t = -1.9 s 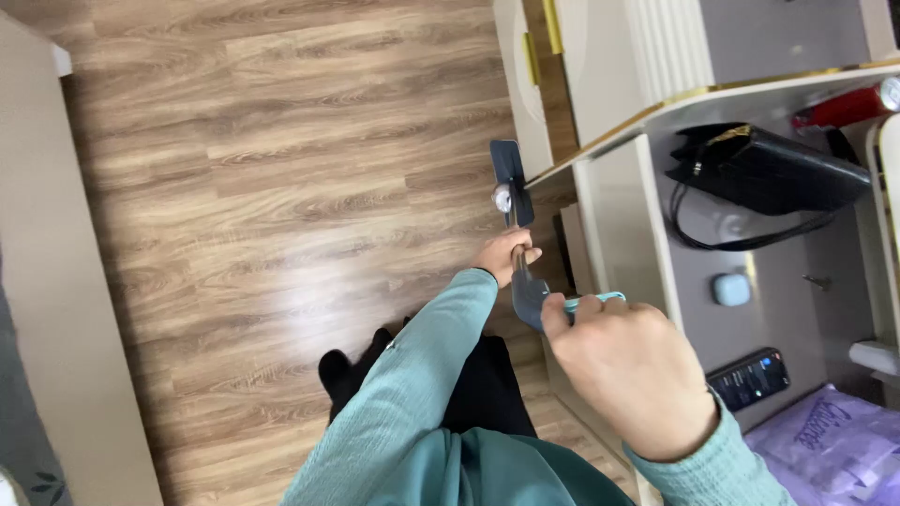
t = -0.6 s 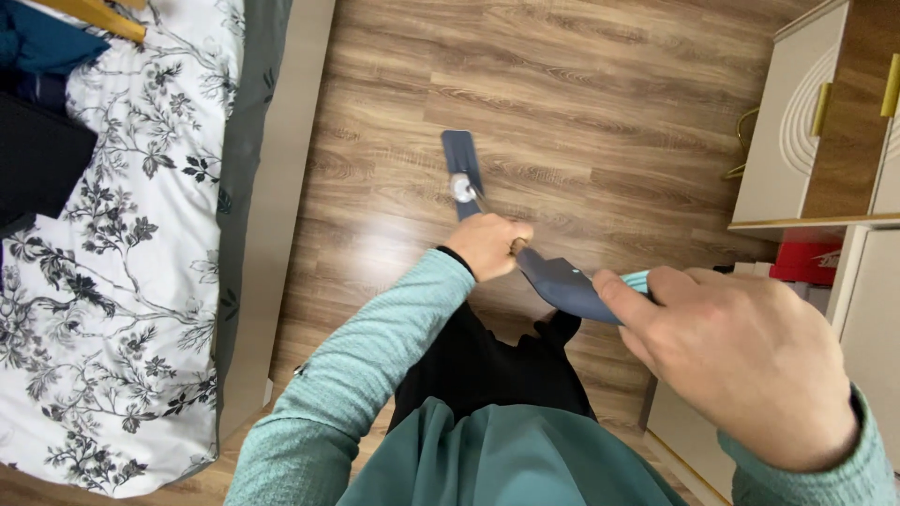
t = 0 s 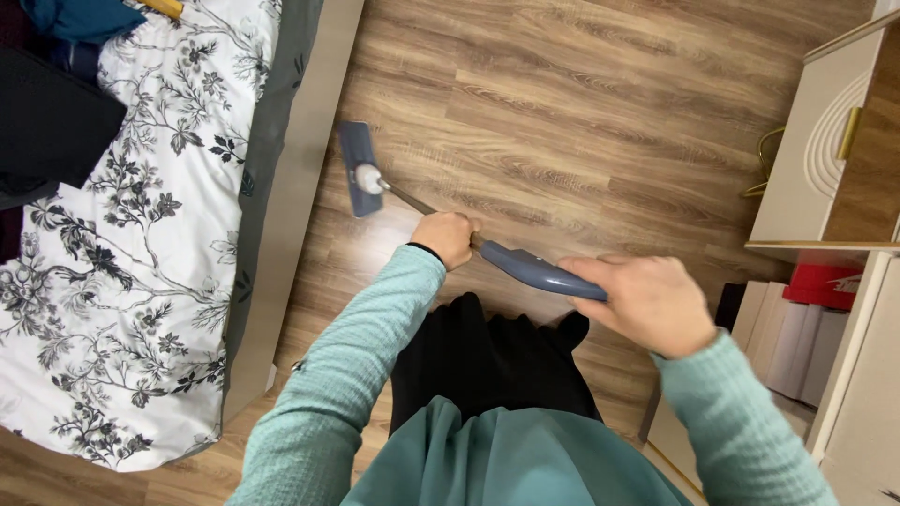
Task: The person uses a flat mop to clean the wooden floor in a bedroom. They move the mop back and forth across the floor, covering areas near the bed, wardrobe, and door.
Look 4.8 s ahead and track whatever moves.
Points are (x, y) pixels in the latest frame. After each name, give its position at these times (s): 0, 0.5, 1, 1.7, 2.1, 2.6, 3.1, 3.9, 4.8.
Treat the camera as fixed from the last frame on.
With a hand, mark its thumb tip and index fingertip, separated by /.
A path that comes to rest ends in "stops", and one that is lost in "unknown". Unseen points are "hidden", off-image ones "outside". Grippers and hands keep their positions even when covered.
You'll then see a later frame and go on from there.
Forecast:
gray flat spray mop: (419, 207) (414, 213) (496, 266) (799, 403) (834, 432) (679, 381) (430, 326) (450, 352) outside
left hand: (466, 244)/(465, 240) (446, 242)/(449, 230) (536, 271)/(530, 268) (782, 413)/(782, 414) (790, 427)/(788, 436) (681, 385)/(681, 384) (486, 332)/(472, 330) (482, 349)/(486, 352) outside
right hand: (576, 300)/(561, 270) (538, 315)/(533, 281) (689, 407)/(678, 369) outside outside outside (577, 450)/(562, 411) outside/(582, 483) outside

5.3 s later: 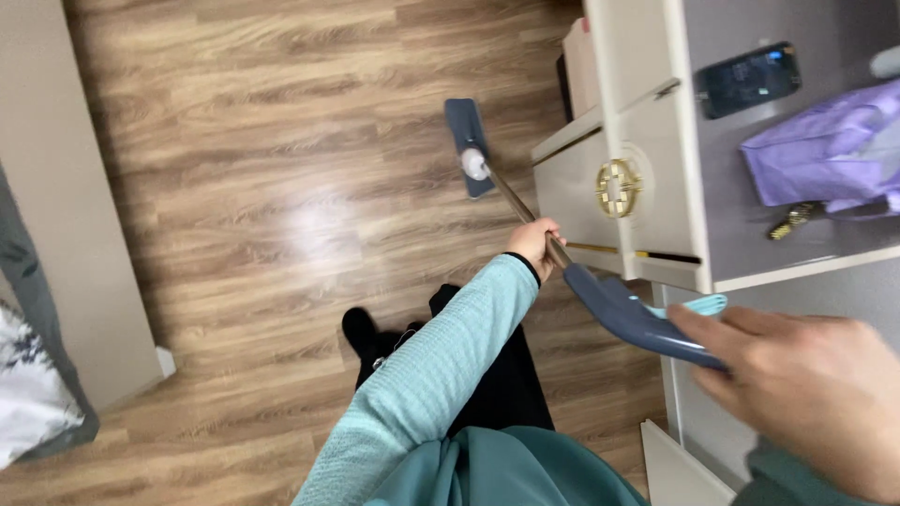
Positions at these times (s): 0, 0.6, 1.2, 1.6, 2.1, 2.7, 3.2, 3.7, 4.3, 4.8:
gray flat spray mop: (520, 209) (224, 279) (173, 305) (294, 300) (517, 309) (600, 323) (490, 344) (296, 372) (176, 399) (207, 442)
left hand: (553, 226)/(554, 228) (312, 269)/(316, 264) (269, 287)/(266, 285) (372, 288)/(371, 287) (560, 314)/(556, 312) (616, 326)/(615, 329) (528, 335)/(526, 337) (369, 343)/(365, 345) (271, 357)/(280, 354) (298, 386)/(302, 382)
right hand: (698, 360)/(680, 310) (356, 334)/(329, 308) (301, 356)/(278, 325) (462, 401)/(427, 353) (737, 500)/(714, 435) outside/(745, 478) outside/(670, 478) (449, 478)/(408, 447) (286, 468)/(263, 442) outside

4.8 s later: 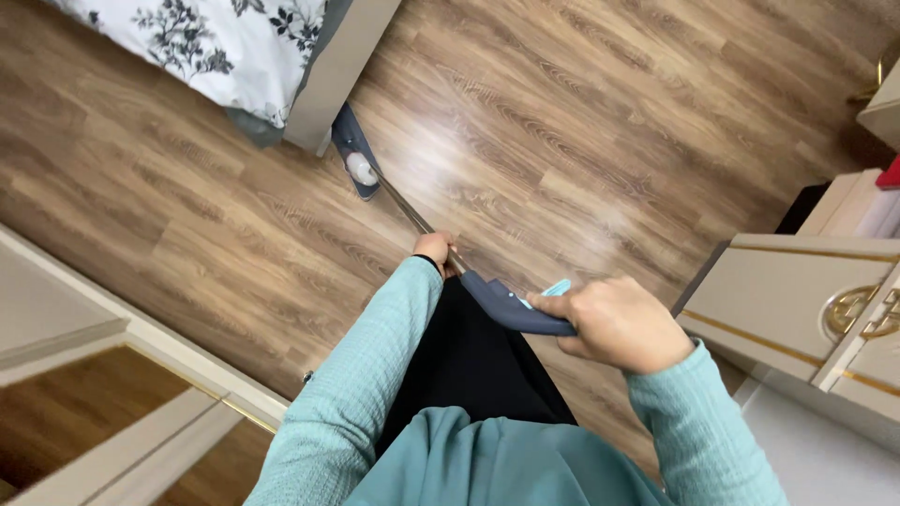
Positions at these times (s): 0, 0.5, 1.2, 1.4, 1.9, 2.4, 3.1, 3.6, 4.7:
gray flat spray mop: (418, 221) (444, 286) (359, 251) (289, 238) (170, 199) (37, 116) outside outside outside
left hand: (455, 245)/(456, 244) (486, 281)/(484, 281) (411, 239)/(411, 241) (344, 225)/(346, 231) (239, 210)/(233, 210) (86, 112)/(118, 135) outside outside outside
right hand: (565, 338)/(540, 308) (635, 380)/(593, 344) (472, 318)/(480, 292) (371, 300)/(380, 280) (227, 258)/(246, 248) (102, 164)/(140, 159) outside outside outside

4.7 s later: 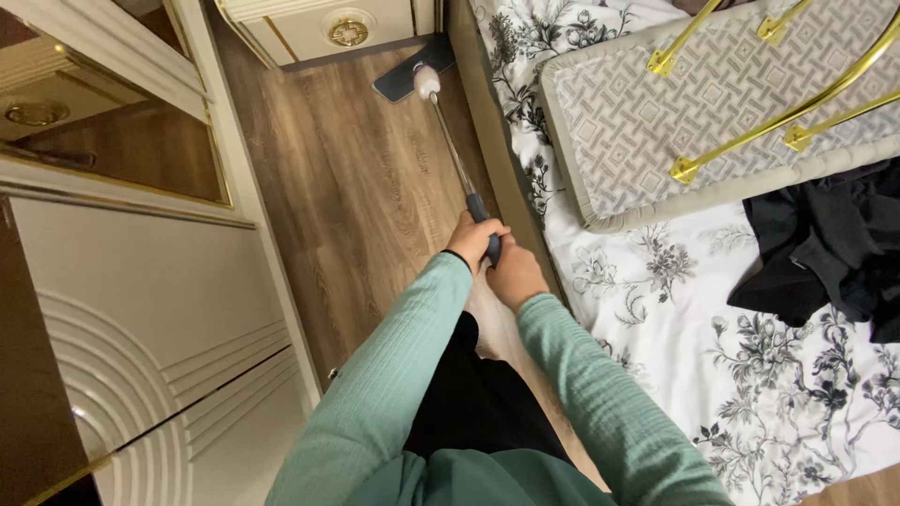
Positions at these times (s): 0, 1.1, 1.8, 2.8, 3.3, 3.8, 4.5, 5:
gray flat spray mop: (463, 176) (443, 181) (455, 190) (370, 203) (398, 183) (450, 174) (339, 215) (279, 147)
left hand: (514, 229)/(495, 219) (466, 223)/(459, 220) (474, 228)/(472, 230) (397, 234)/(399, 237) (427, 217)/(435, 230) (477, 201)/(473, 204) (375, 235)/(377, 242) (327, 170)/(327, 173)
right hand: (489, 267)/(504, 246) (455, 256)/(465, 253) (512, 308)/(501, 285) (439, 278)/(435, 281) (484, 258)/(467, 257) (525, 265)/(515, 259) (426, 292)/(417, 281) (349, 204)/(347, 188)

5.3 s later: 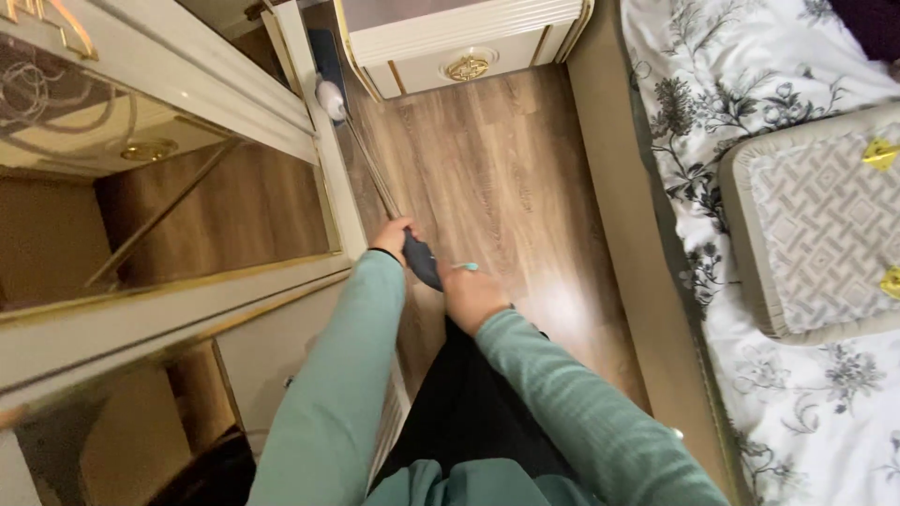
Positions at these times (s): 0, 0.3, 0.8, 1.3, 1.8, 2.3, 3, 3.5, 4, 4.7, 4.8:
gray flat spray mop: (385, 200) (365, 173) (356, 208) (376, 197) (418, 287) (523, 435) (426, 324) (414, 295) (482, 401) (510, 461) (513, 460)
left hand: (416, 222)/(416, 227) (391, 199)/(387, 198) (375, 245)/(353, 219) (402, 228)/(398, 225) (450, 307)/(437, 293) (567, 435)/(566, 439) (451, 337)/(446, 340) (440, 312)/(431, 304) (511, 394)/(508, 399) (526, 442)/(527, 450) (532, 454)/(532, 464)
right hand: (453, 284)/(448, 280) (424, 261)/(420, 253) (378, 326)/(383, 298) (426, 285)/(424, 276) (508, 389)/(494, 366) outside (481, 458)/(486, 422) (462, 422)/(468, 387) outside outside outside

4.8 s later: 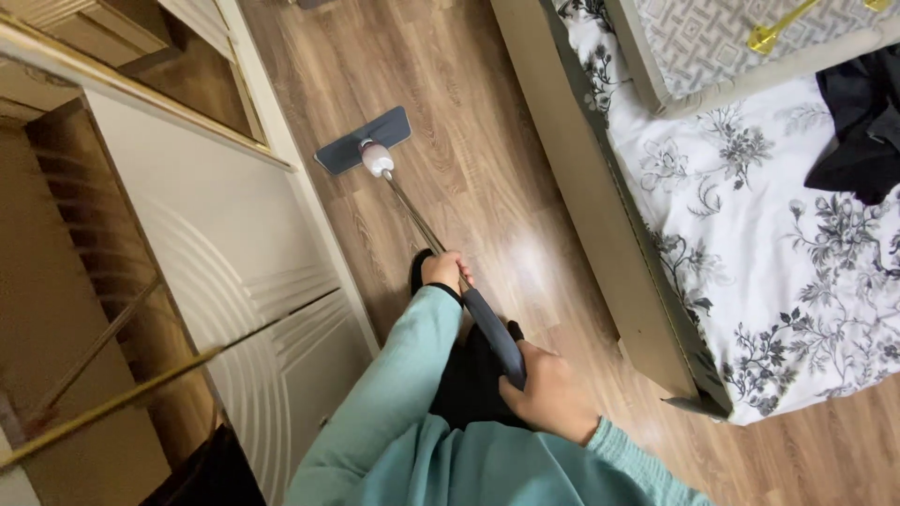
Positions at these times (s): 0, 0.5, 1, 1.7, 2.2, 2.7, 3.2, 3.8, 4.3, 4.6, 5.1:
gray flat spray mop: (427, 233) (375, 127) (350, 99) (436, 207) (374, 99) (422, 128) (542, 240) (478, 91) (505, 56) (526, 116) (596, 295)
left hand: (460, 259)/(460, 265) (413, 158)/(412, 159) (390, 131)/(385, 132) (494, 257)/(473, 244) (413, 148)/(406, 146) (466, 179)/(461, 182) (587, 302)/(570, 288) (493, 151)/(486, 140) (527, 116)/(518, 110) (537, 170)/(532, 177) (590, 320)/(587, 319)
right hand: (504, 380)/(519, 373) (428, 221)/(442, 220) (378, 162)/(388, 183) (473, 319)/(484, 294) (398, 200)/(413, 177) (454, 233)/(463, 209) (581, 377)/(579, 343) (473, 197)/(488, 178) (504, 148)/(518, 140) (538, 222)/(545, 224) (660, 468)/(651, 452)

